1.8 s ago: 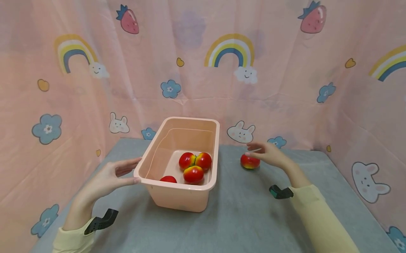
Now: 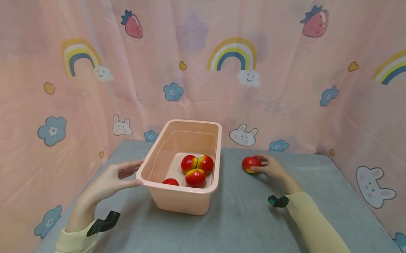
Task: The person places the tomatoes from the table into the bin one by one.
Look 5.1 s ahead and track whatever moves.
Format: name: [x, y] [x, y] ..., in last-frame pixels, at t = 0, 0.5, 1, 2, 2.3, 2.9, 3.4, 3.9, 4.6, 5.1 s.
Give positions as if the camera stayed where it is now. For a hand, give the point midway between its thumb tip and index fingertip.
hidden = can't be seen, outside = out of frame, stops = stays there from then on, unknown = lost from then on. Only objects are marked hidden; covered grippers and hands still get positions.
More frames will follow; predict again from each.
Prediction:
red and yellow tomato: [251, 164] [252, 165] [252, 165] [254, 162] [255, 161] [254, 160] [252, 158] [245, 154] [236, 147] [226, 144]
right hand: [257, 161] [258, 161] [259, 161] [260, 159] [261, 158] [261, 157] [259, 155] [254, 152] [245, 145] [234, 143]

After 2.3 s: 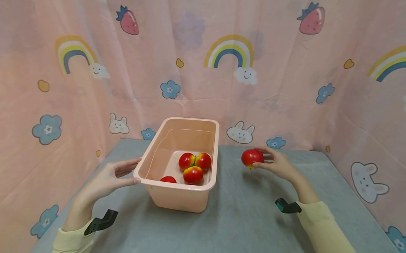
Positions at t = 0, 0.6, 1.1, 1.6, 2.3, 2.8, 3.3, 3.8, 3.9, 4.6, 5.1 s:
red and yellow tomato: [252, 158] [251, 157] [249, 155] [242, 152] [233, 145] [223, 141] [213, 140] [203, 140] [202, 140] [175, 167] [175, 167]
right hand: [259, 155] [258, 154] [256, 153] [251, 149] [242, 143] [231, 140] [221, 139] [211, 138] [209, 138] [194, 136] [211, 140]

